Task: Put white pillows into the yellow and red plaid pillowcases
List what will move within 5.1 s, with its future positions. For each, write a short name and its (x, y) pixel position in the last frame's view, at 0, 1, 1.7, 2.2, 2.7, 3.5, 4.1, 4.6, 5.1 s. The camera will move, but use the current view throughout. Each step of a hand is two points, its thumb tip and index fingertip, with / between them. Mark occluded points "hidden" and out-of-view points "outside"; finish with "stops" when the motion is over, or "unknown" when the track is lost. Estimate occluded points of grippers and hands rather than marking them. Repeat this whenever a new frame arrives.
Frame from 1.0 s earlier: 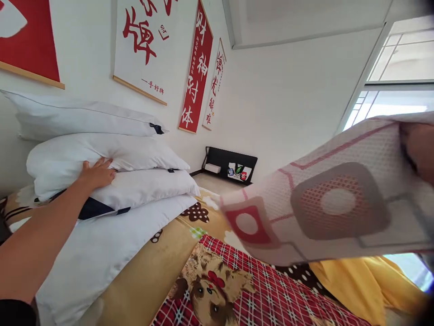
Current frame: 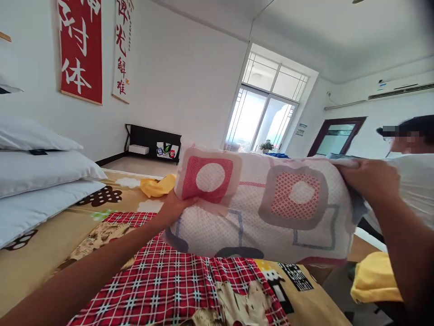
white pillow with pink and grey pattern: (261, 206) (268, 224) (264, 232) (267, 223) (283, 228) (258, 248) (252, 232) (255, 239) (261, 249)
red plaid pillowcase with dog print: (170, 276) (170, 276) (170, 276) (170, 276) (155, 281) (136, 281) (131, 278) (134, 278) (135, 275)
left hand: (198, 196)/(193, 185) (222, 220)/(217, 218) (228, 212)/(223, 205) (213, 258)/(208, 264) (210, 257)/(205, 253) (183, 231)/(180, 237) (199, 220)/(195, 227) (192, 248)/(189, 254) (205, 259)/(202, 261)
right hand: (322, 162)/(337, 171) (254, 197)/(260, 194) (222, 234)/(236, 215) (264, 203)/(265, 196) (262, 194)/(264, 190) (221, 236)/(207, 232) (193, 224)/(195, 218) (217, 234)/(203, 227) (231, 281)/(217, 244)

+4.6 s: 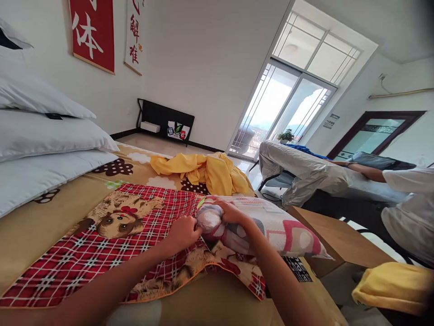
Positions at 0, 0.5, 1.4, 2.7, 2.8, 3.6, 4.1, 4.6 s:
white pillow with pink and grey pattern: (263, 228) (269, 239) (262, 252) (250, 255) (247, 254) (243, 244) (237, 239) (227, 238)
red plaid pillowcase with dog print: (142, 244) (143, 242) (153, 238) (156, 242) (156, 243) (151, 238) (144, 241) (146, 239)
left hand: (198, 227)/(194, 232) (210, 239)/(206, 240) (231, 248)/(228, 252) unknown
right hand: (223, 217)/(210, 209) (233, 261)/(223, 227) (222, 252)/(219, 260) (237, 222)/(233, 222) (234, 221)/(228, 219) (235, 274)/(232, 246) (232, 251)/(222, 243) (220, 267)/(216, 258)

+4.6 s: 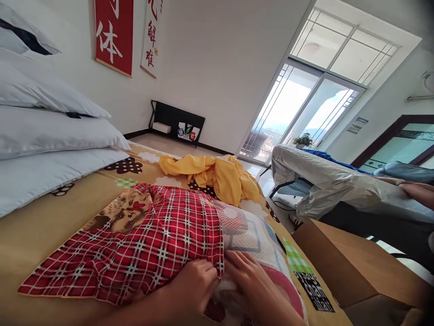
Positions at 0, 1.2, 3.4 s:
white pillow with pink and grey pattern: (234, 249) (246, 277) (233, 240)
red plaid pillowcase with dog print: (146, 244) (154, 259) (145, 249)
left hand: (218, 286)/(216, 291) (221, 207)/(219, 207) (229, 268)/(233, 276)
right hand: (225, 280)/(220, 269) (240, 233)/(243, 240) (234, 260)/(220, 246)

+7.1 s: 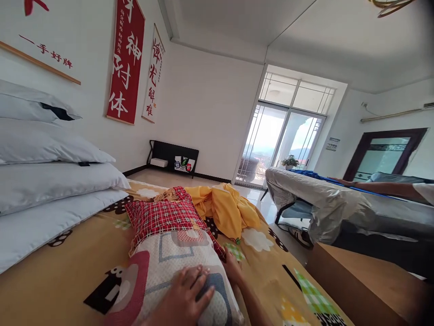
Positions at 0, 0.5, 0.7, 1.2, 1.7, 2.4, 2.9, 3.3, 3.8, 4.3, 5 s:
white pillow with pink and grey pattern: (178, 258) (167, 257) (167, 257) (162, 275) (161, 267) (168, 269) (170, 266) (179, 252) (189, 249) (188, 250) (177, 262)
red plaid pillowcase with dog print: (166, 217) (168, 215) (176, 216) (178, 219) (174, 220) (185, 223) (186, 223) (186, 215) (177, 205) (171, 207) (167, 217)
left hand: (204, 306)/(213, 287) (212, 281)/(215, 267) (202, 260)/(205, 249) (211, 323)/(213, 308) (202, 309)/(198, 296) outside/(211, 298) (154, 231)/(158, 226) (165, 220)/(163, 221) (171, 231)/(170, 234) (159, 224)/(148, 231) (181, 244)/(174, 249)
right hand: (218, 254)/(220, 244) (216, 295)/(212, 289) (217, 311)/(208, 306) (215, 251)/(213, 242) (208, 232)/(205, 233) (218, 258)/(215, 260) (153, 304)/(156, 264) (181, 272)/(186, 237) (199, 270)/(196, 251) (202, 255)/(195, 243) (152, 277)/(147, 268)

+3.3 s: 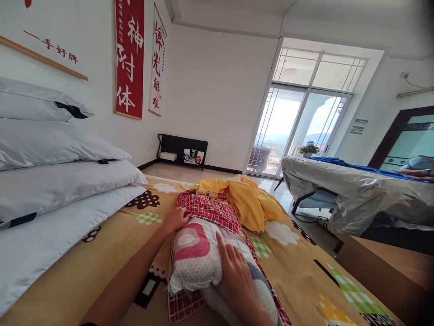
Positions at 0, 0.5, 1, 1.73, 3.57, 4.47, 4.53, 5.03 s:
white pillow with pink and grey pattern: (210, 249) (219, 246) (217, 246) (209, 259) hidden (208, 238) (211, 236) (217, 237)
red plaid pillowcase with dog print: (209, 210) (202, 200) (197, 204) (193, 214) (187, 220) (194, 210) stops
left hand: (188, 216)/(186, 217) (198, 227)/(197, 230) (186, 221)/(177, 229) (211, 241)/(204, 246) (205, 257)/(207, 259) (182, 223)/(183, 219) (181, 223)/(180, 221) (187, 231)/(182, 236)
right hand: (216, 269)/(216, 234) (233, 267)/(228, 248) (233, 251)/(224, 239) (186, 273)/(179, 264) unknown

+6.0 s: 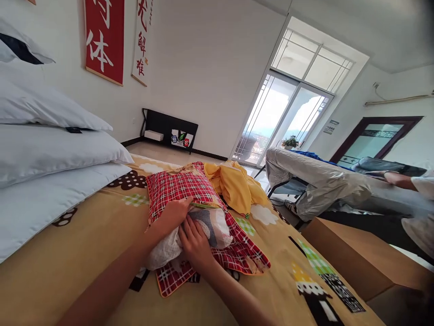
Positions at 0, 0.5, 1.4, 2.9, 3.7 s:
white pillow with pink and grey pattern: (193, 222) (192, 224) hidden (212, 268) (207, 242)
red plaid pillowcase with dog print: (184, 195) (187, 201) (187, 202) (203, 236) (203, 220)
left hand: (189, 206)/(191, 204) (198, 219)/(199, 219) (198, 217)/(197, 220) (187, 281)/(195, 264) (172, 231)/(179, 231)
right hand: (182, 238)/(179, 225) (190, 225)/(189, 220) unknown

